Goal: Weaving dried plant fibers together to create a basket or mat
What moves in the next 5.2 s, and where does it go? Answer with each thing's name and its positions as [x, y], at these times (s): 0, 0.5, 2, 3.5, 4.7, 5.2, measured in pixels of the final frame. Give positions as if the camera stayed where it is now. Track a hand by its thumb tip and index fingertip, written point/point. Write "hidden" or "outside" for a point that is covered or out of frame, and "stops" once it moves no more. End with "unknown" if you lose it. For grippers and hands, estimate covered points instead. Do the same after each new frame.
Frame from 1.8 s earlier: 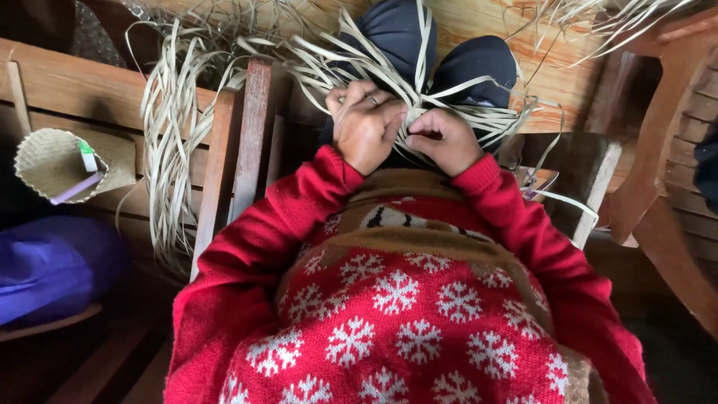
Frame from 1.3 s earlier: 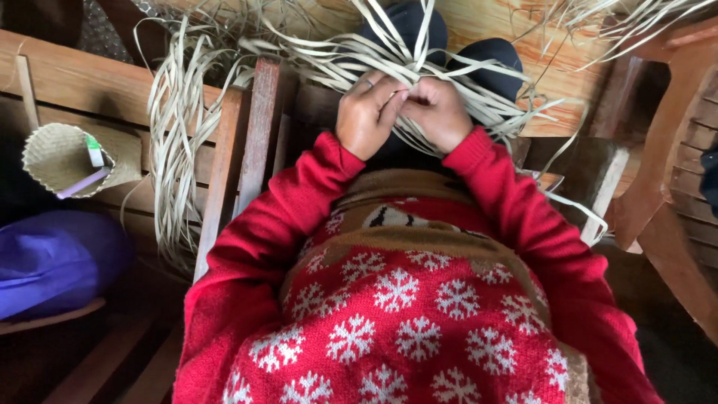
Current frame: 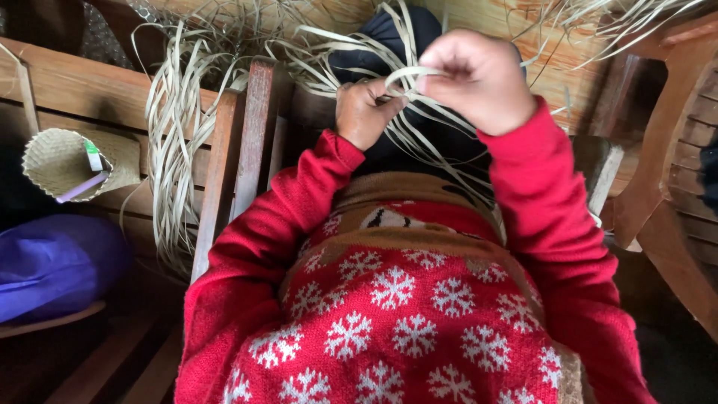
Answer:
left hand: [406, 97]/[405, 96] [410, 105]/[409, 99] [395, 105]/[415, 97] [411, 108]/[411, 105] [397, 85]/[397, 82] [405, 111]/[404, 95]
right hand: [416, 80]/[428, 78] [405, 86]/[409, 98] [427, 111]/[429, 104] [479, 138]/[491, 121] [400, 149]/[410, 152] [405, 85]/[406, 91]

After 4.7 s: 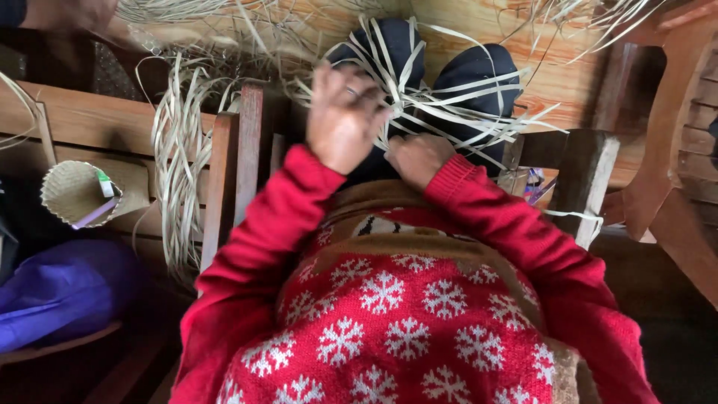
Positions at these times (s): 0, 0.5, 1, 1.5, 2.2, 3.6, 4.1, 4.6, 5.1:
partly woven bunch of dried palm strips: [397, 108] [393, 112] [393, 112] [395, 113] [393, 122] [391, 122] [391, 127] stops
left hand: [375, 98]/[374, 96] [390, 121]/[388, 106] [386, 108]/[381, 130] [390, 121]/[386, 110] [390, 130]/[390, 110] [386, 134]/[387, 118] [383, 134]/[387, 121] stops
right hand: [391, 157]/[401, 160] [386, 97]/[388, 102] [404, 108]/[406, 110] [400, 146]/[395, 147] [395, 105]/[396, 110] [409, 119]/[403, 114] [396, 114]/[395, 115] [393, 109]/[394, 115] [394, 134]/[402, 126]

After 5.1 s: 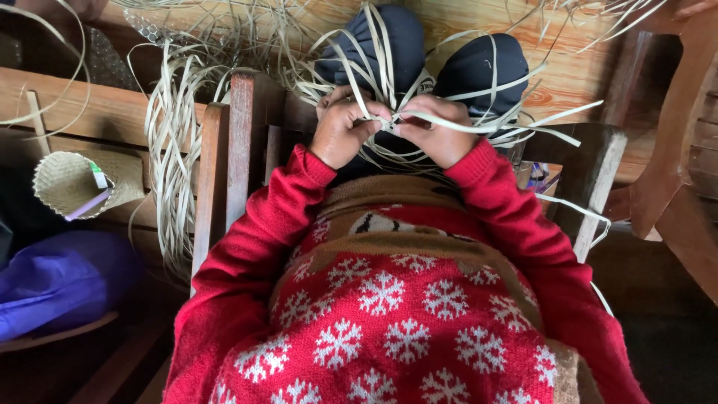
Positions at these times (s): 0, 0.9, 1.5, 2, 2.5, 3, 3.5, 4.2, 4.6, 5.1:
partly woven bunch of dried palm strips: [389, 120] [393, 114] [392, 118] [386, 127] [379, 126] [385, 125] [384, 127] [369, 125] [373, 129] [385, 149]
left hand: [383, 125]/[388, 114] [385, 125]/[386, 113] [387, 127]/[388, 118] [382, 132]/[384, 125] [379, 138]/[379, 118] [379, 133]/[379, 106] [375, 134]/[377, 118] [375, 133]/[373, 89] [376, 135]/[359, 72] [377, 140]/[369, 132]
right hand: [394, 123]/[402, 115] [403, 114]/[406, 110] [397, 117]/[397, 115] [392, 121]/[384, 128] [380, 121]/[383, 119] [405, 117]/[402, 120] [410, 118]/[411, 118] [339, 92]/[334, 81] [369, 118]/[379, 118] [324, 137]/[327, 133]

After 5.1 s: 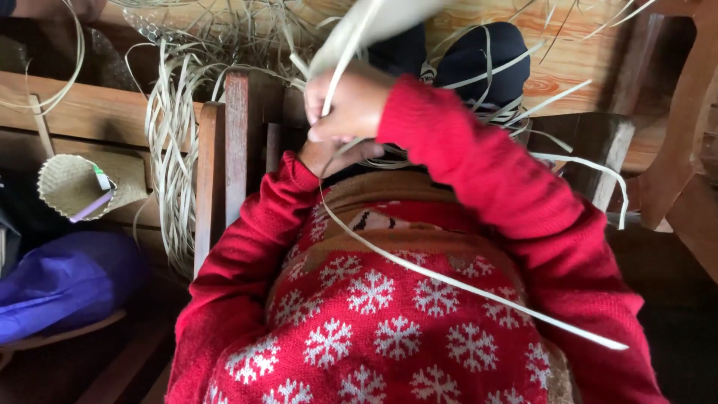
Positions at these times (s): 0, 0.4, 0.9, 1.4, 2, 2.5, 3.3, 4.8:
partly woven bunch of dried palm strips: [381, 148] [368, 123] [371, 127] [362, 124] [355, 118] [340, 121] [395, 111] [368, 102]
left hand: [374, 139]/[366, 131] [361, 118]/[358, 116] [363, 122]/[369, 104] [364, 101]/[361, 68] [337, 86]/[331, 105] [278, 32]/[288, 49] [381, 160]/[403, 68] [313, 139]/[318, 121]
right hand: [317, 138]/[321, 135] [353, 79]/[353, 77] [377, 117]/[376, 125] [369, 118]/[367, 119] [366, 151]/[365, 84] [404, 156]/[408, 138] [431, 127]/[430, 113] [409, 122]/[418, 65]

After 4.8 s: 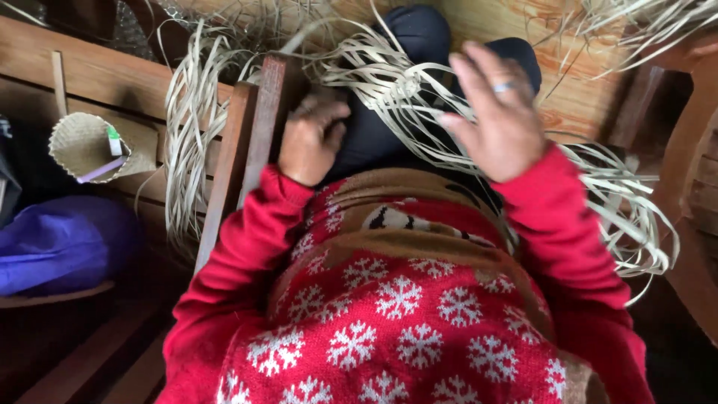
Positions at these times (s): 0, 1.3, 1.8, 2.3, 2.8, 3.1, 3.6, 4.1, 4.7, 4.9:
partly woven bunch of dried palm strips: [406, 90] [404, 101] [391, 103] [387, 105] [404, 109] [403, 110] [422, 113] [421, 113] [424, 114] [426, 103]
left hand: [341, 122]/[350, 104] [392, 100]/[393, 98] [402, 118]/[407, 109] [402, 116]/[404, 105] [401, 109]/[400, 104] [404, 110]/[404, 101] [412, 117]/[405, 111] [404, 120]/[402, 115] [418, 122]/[404, 102] [430, 107]/[420, 92]
right hand: [442, 114]/[461, 59] [421, 108]/[422, 107] [390, 113]/[397, 96] [389, 87]/[390, 83] [397, 35]/[401, 45] [412, 115]/[421, 109] [423, 135]/[432, 129] [441, 119]/[449, 104] [447, 119]/[437, 113] [447, 100]/[435, 100]

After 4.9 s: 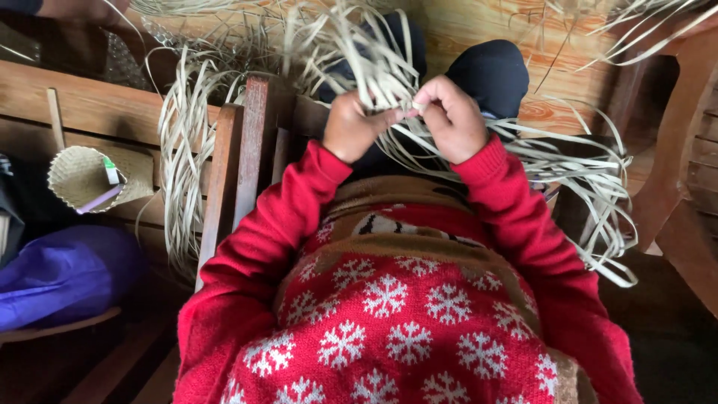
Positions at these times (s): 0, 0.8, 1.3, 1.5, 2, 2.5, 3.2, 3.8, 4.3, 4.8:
partly woven bunch of dried palm strips: [406, 110] [404, 114] [403, 113] [402, 117] [403, 115] [405, 116] [400, 119] [396, 113] [400, 116] [397, 121]
left hand: [411, 113]/[400, 99] [402, 114]/[392, 108] [405, 110]/[397, 113] [409, 125]/[397, 112] [400, 114]/[404, 108] [403, 117]/[393, 112] [402, 109]/[394, 111] [392, 107]/[388, 104] stops
right hand: [427, 105]/[415, 106] [416, 116]/[415, 112] [408, 141]/[402, 137] [417, 130]/[410, 129] [418, 103]/[418, 110] [414, 119]/[415, 117] [402, 128]/[407, 130] [519, 106]/[542, 97] [416, 117]/[418, 112] [391, 130]/[402, 115]

